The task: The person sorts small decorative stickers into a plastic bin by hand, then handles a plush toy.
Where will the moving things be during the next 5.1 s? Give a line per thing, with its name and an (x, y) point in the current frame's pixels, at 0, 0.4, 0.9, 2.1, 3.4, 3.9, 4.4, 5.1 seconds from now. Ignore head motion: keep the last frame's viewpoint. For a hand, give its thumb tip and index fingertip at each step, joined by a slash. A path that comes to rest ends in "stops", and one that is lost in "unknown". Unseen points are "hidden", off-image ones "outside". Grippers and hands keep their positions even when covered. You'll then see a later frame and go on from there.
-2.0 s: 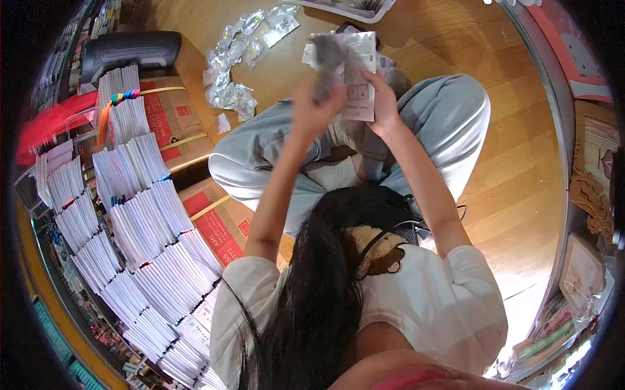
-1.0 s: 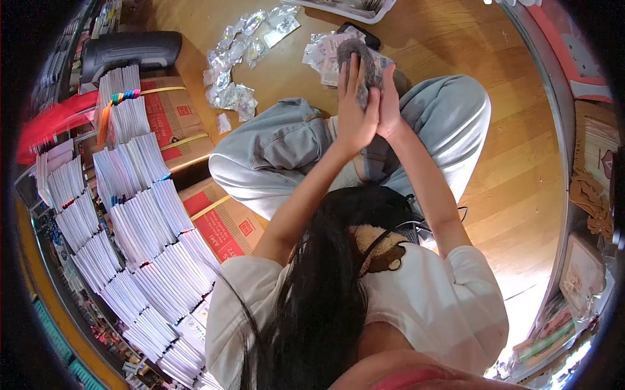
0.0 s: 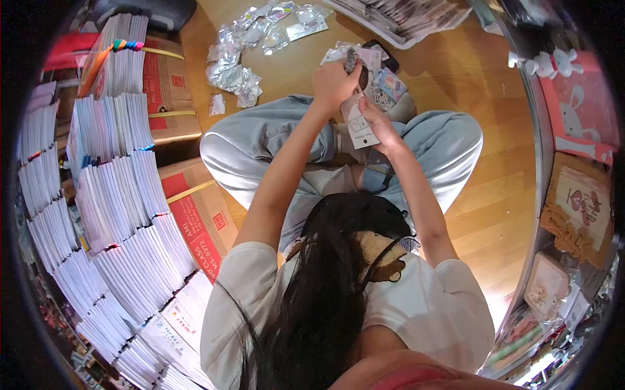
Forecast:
gray cleaning cloth: (351, 62) (260, 75) (261, 71) (233, 93) stops
white plastic bin of stickers: (400, 17) (400, 17) (380, 9) (384, 7) (280, 44) (282, 62) stops
long pink sticker pack: (358, 122) (358, 70) (366, 78) (366, 78) (366, 78) (366, 78) (367, 72) (369, 64)
left hand: (358, 62)/(344, 70) (224, 67)/(235, 67) (280, 78)/(257, 65) (297, 20)/(297, 9) (279, 79)/(295, 82) (294, 94)/(310, 102) (289, 94)/(288, 96) (295, 83)/(287, 89)
right hand: (362, 98)/(349, 97) (355, 90)/(359, 60) (403, 27)/(398, 44) (409, 45)/(413, 43) outside (384, 43)/(388, 43) (378, 94)/(385, 79) (373, 71)/(380, 69)

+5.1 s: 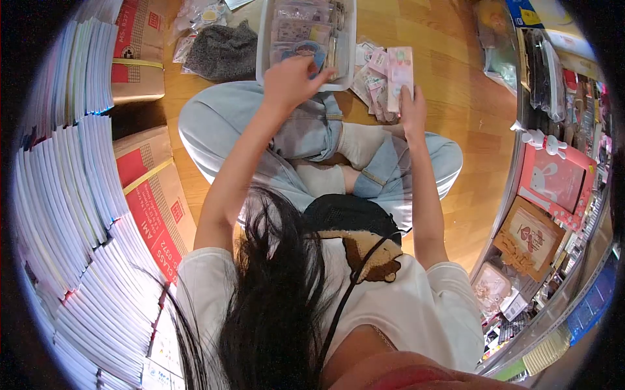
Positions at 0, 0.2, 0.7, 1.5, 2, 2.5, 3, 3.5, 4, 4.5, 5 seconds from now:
long pink sticker pack: (399, 78) (377, 58) (359, 52) (344, 43) hidden hidden hidden hidden hidden hidden hidden
small pink-purple sticker pack: hidden hidden (393, 63) (393, 63) (393, 63) (393, 63) (389, 62) (350, 76) (291, 62) stops
left hand: (331, 72)/(311, 72) (349, 74)/(325, 72) (337, 71)/(324, 72) (336, 69)/(322, 70) (336, 70)/(320, 72) (340, 70)/(325, 71) (325, 82)/(327, 80) (324, 88)/(323, 83) (275, 65)/(264, 50) (278, 64)/(265, 51) (278, 59)/(267, 51)
right hand: (402, 87)/(404, 85) (380, 71)/(382, 67) (358, 63)/(366, 60) (354, 50)/(358, 44) (353, 51)/(357, 39) (344, 63)/(342, 57) (391, 74)/(395, 64) (351, 88)/(348, 81) (306, 67)/(309, 64) (326, 72)/(335, 64) (411, 106)/(424, 94)

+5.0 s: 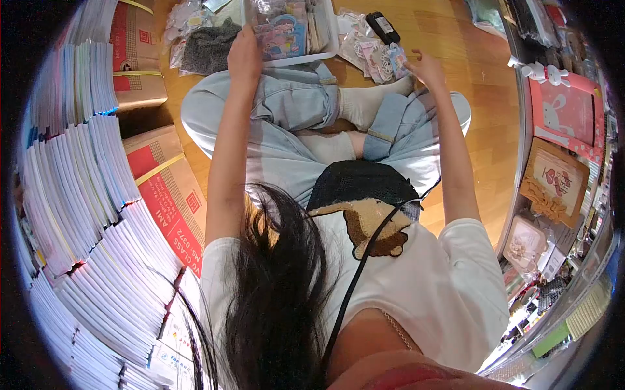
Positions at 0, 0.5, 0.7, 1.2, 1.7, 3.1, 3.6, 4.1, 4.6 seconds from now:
small blue sticker pack: (398, 61) (416, 41) (353, 23) (282, 37) (285, 38) hidden hidden hidden hidden
left hand: (262, 40)/(251, 36) (262, 44)/(251, 35) (263, 41)/(250, 36) (262, 44)/(250, 35) (280, 40)/(273, 22) (277, 46)/(283, 30) (277, 47)/(288, 30) (283, 47)/(290, 38) (281, 39)/(285, 33)
right hand: (404, 63)/(415, 50) (414, 43)/(426, 45) (355, 27)/(360, 28) (291, 40)/(304, 34) (295, 43)/(305, 26) (296, 52)/(299, 37) (337, 43)/(336, 37) (382, 63)/(390, 52) (395, 55)/(393, 47)

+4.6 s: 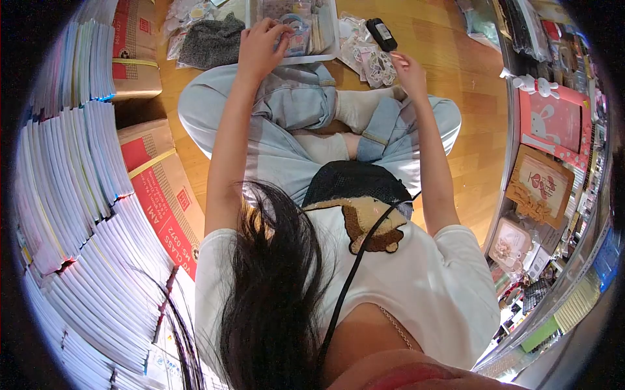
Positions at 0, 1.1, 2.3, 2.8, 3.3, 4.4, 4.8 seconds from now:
clear patterned sticker pack: (380, 67) (307, 35) (284, 39) hidden hidden hidden hidden
pink bear sticker pack: hidden hidden hidden hidden (372, 55) (323, 36) (287, 38)
left hand: (286, 38)/(291, 32) (292, 34)/(292, 23) (264, 49)/(252, 33) (264, 48)/(252, 33) (264, 48)/(253, 35) (265, 45)/(252, 35) (265, 42)/(252, 35)
right hand: (393, 61)/(391, 53) (324, 34)/(330, 26) (319, 33)/(325, 21) (367, 66)/(377, 58) (363, 68)/(372, 62) (333, 36)/(330, 23) (303, 29)/(303, 15)

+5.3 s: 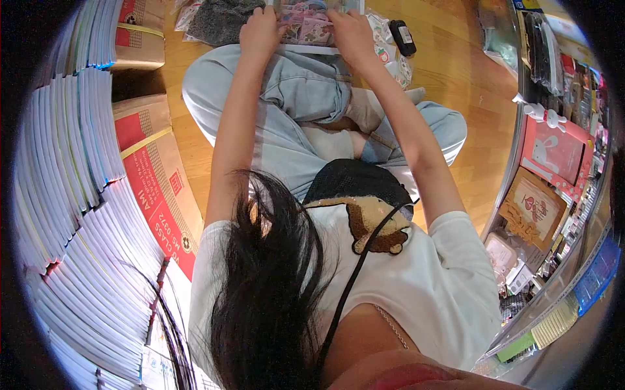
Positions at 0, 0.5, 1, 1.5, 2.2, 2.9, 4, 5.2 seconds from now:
small clear sticker pack: hidden hidden (395, 73) (391, 73) (320, 32) (305, 32) hidden hidden
round cartoon sticker pack: hidden hidden hidden hidden (398, 76) (398, 76) (393, 73) (360, 31)
left hand: (286, 26)/(272, 17) (294, 26)/(275, 11) (307, 27)/(289, 1) (305, 29)/(288, 3) (310, 25)/(301, 24) (285, 32)/(277, 24) stops
right hand: (332, 27)/(329, 16) (336, 27)/(336, 22) (403, 40)/(410, 32) (401, 77)/(406, 67) (332, 45)/(332, 25) (326, 45)/(323, 37) (395, 71)/(401, 62) (353, 37)/(357, 39)

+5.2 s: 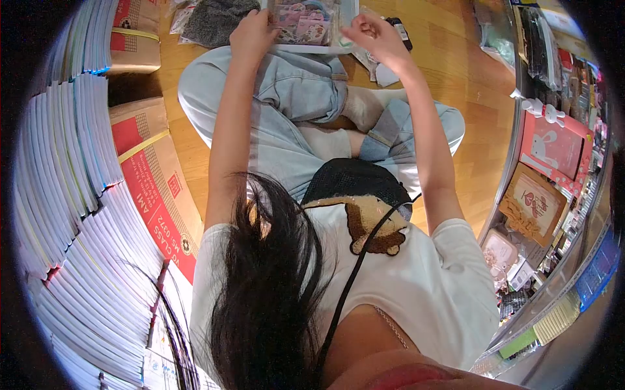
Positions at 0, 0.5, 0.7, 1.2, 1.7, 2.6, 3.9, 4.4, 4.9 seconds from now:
strawberry sticker pack: (378, 52) (378, 52) (378, 52) (378, 52) (378, 52) (376, 56) (295, 30) (289, 33) (293, 20)
round cartoon sticker pack: (354, 29) (314, 22) (317, 19) (293, 24) (291, 27) hidden hidden hidden hidden
left hand: (277, 30)/(269, 20) (277, 29)/(268, 20) (276, 30)/(269, 19) (276, 29)/(267, 20) (278, 32)/(269, 20) (288, 27)/(270, 18) (271, 17)/(266, 16) (273, 14)/(269, 16) (290, 39)/(276, 15)
right hand: (347, 35)/(352, 37) (339, 21)/(332, 14) (336, 13)/(330, 3) (314, 26)/(308, 24) (311, 30)/(302, 19) (376, 59)/(386, 42) (304, 33)/(313, 25) (300, 36)/(301, 34) (299, 36)/(302, 33)

